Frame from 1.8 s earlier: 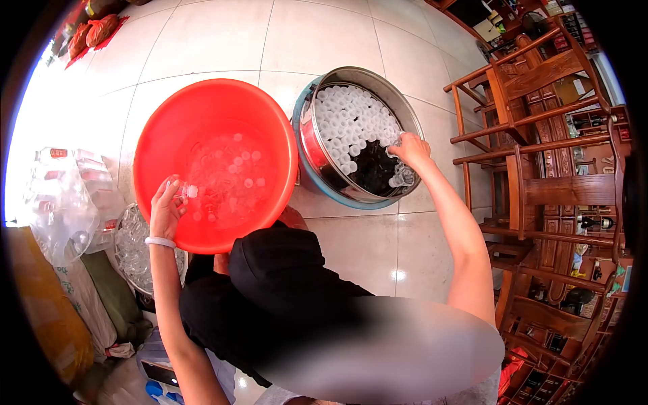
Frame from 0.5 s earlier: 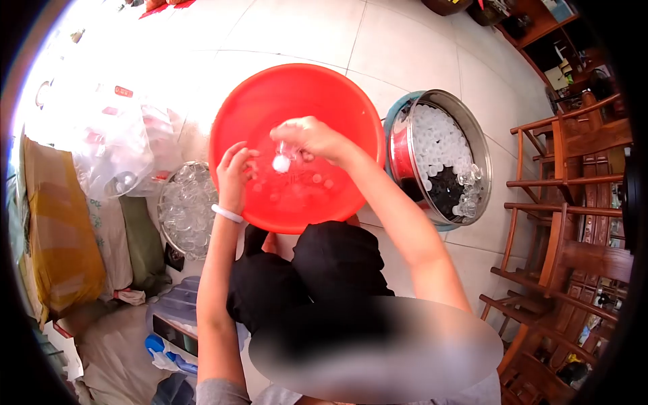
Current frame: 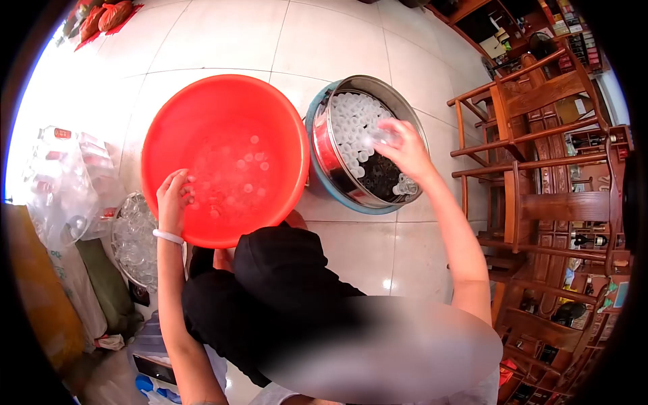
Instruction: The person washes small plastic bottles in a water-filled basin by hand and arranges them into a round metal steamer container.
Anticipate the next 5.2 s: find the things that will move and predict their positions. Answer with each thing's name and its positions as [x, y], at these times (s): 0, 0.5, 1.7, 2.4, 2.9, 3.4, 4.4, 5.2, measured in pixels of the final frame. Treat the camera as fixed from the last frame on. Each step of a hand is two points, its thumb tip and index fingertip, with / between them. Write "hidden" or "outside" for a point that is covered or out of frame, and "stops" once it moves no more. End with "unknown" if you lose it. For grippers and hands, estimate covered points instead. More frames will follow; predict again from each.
small clear glass pitcher: [378, 138] [404, 158] [400, 153] [401, 152] [401, 153] [407, 150] stops
right hand: [372, 150]/[377, 130] [396, 171]/[405, 156] [398, 151]/[408, 149] [399, 150]/[410, 150] [395, 146]/[407, 150] [254, 146]/[256, 131] [249, 189]/[251, 184] [199, 179]/[200, 187]

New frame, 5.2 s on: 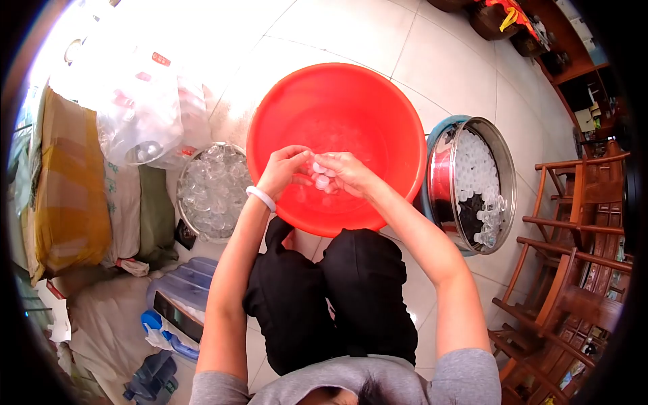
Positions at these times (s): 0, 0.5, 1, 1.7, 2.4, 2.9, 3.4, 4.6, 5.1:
bunch of small translucent plastic bottles: [323, 176] [332, 172] [349, 165] [481, 213] [473, 216] [470, 218] [466, 215] [471, 228] [479, 201]
right hand: [318, 160]/[314, 168] [332, 148]/[320, 160] [337, 171]/[344, 165] [479, 204]/[478, 206] [473, 208]/[470, 207] [469, 213]/[467, 208] [469, 209]/[468, 206] [474, 232]/[475, 225] [486, 202]/[485, 201]

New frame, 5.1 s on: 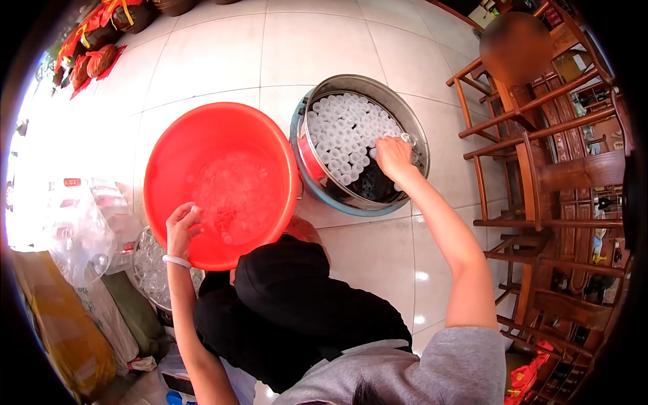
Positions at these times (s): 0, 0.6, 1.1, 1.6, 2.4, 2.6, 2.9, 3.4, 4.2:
small translucent plastic bottle: [194, 210] [197, 211] [205, 214] [208, 217] [369, 169] [368, 167] hidden hidden hidden
left hand: [195, 208]/[196, 205] [198, 211]/[196, 205] [203, 215]/[204, 208] [206, 222]/[205, 202] [202, 213]/[203, 206] [202, 212]/[202, 205] [193, 209]/[193, 204] [174, 208]/[176, 202] [166, 208]/[169, 202]
right hand: [382, 150]/[382, 150] [374, 150]/[377, 145] [221, 227]/[213, 205] [209, 221]/[206, 215] [367, 176]/[373, 165] [366, 175]/[372, 162] [354, 160]/[357, 149] [214, 228]/[212, 225] [182, 212]/[182, 212]

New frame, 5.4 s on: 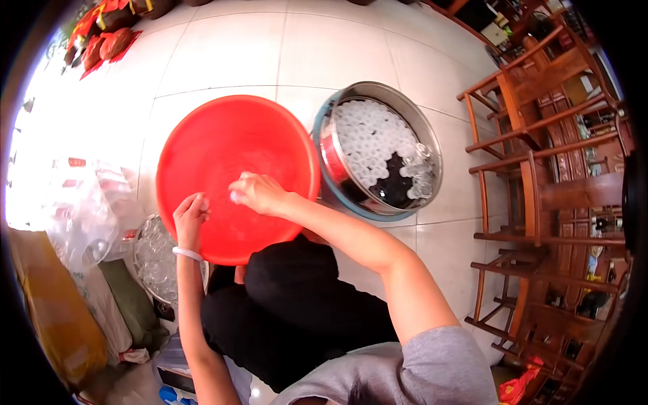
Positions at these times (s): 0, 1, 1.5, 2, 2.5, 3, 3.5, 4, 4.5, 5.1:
bunch of small translucent plastic bottles: [236, 195] [391, 181] [387, 184] [390, 187] [376, 186] [400, 181] [400, 191] [393, 189] [385, 183] hidden
bunch of small translucent plastic bottles: [202, 205] [377, 178] [376, 179] [371, 180] [368, 179] [377, 183] [379, 179] [381, 174] [370, 181] [370, 181]
left hand: [201, 198]/[204, 194] [373, 187]/[371, 183] [365, 181]/[365, 181] [362, 187]/[361, 180] [361, 185]/[361, 181] [374, 191]/[373, 186] [373, 191]/[379, 187] [379, 180]/[384, 169] [288, 152]/[284, 148] [226, 208]/[225, 202]
right hand: [239, 198]/[239, 191] [395, 184]/[396, 178] [385, 190]/[385, 179] [389, 192]/[398, 184] [370, 204]/[380, 190] [397, 186]/[392, 182] [398, 201]/[399, 188] [395, 194]/[392, 189] [387, 187]/[391, 185] [384, 180]/[388, 177]

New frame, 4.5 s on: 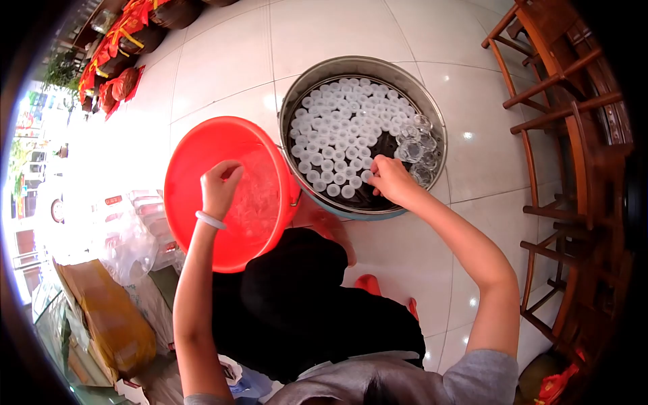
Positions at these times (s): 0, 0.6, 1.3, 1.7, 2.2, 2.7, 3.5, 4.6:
small translucent plastic bottle: hidden hidden hidden hidden hidden [207, 215] [364, 197] hidden
left hand: [241, 172]/[239, 167] [234, 216]/[235, 211] [213, 196]/[216, 191] [195, 216]/[194, 211] [190, 222]/[189, 220] stops
right hand: [370, 181]/[377, 177] [346, 181]/[352, 175] [269, 209]/[272, 208] [243, 227]/[245, 226] [234, 232]/[233, 233] [216, 223]/[215, 222] [366, 202]/[370, 190] [282, 184]/[291, 180]

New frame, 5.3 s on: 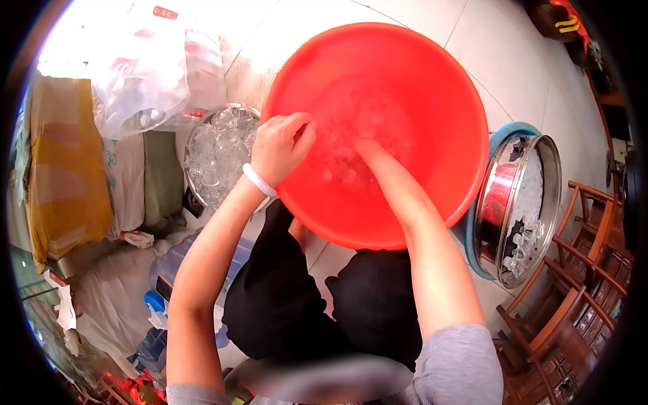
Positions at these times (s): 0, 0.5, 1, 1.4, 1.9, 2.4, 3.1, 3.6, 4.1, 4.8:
bunch of small clear glass pitchers: hidden hidden [355, 140] [354, 154] [379, 160] [339, 145] [337, 154] [336, 154] [337, 154] [340, 159]
small clear glass pitcher: hidden hidden hidden [412, 140] [414, 160] [418, 148] [422, 134] [411, 140] [400, 147] [412, 150]
left hand: [313, 127]/[309, 124] [312, 128]/[310, 125] [364, 159]/[347, 111] [354, 123]/[365, 131] [385, 117]/[406, 151] [347, 114]/[353, 125] [357, 137]/[352, 137] [353, 132]/[345, 139] [354, 133]/[344, 142] [359, 144]/[353, 140]
right hand: [342, 144]/[345, 134] [327, 178]/[328, 173] [366, 120]/[357, 114] [402, 133]/[394, 124] [419, 134]/[404, 128] [385, 154]/[388, 142] [401, 128]/[398, 126] [393, 150]/[390, 140] [395, 167]/[395, 143] [404, 148]/[403, 138]

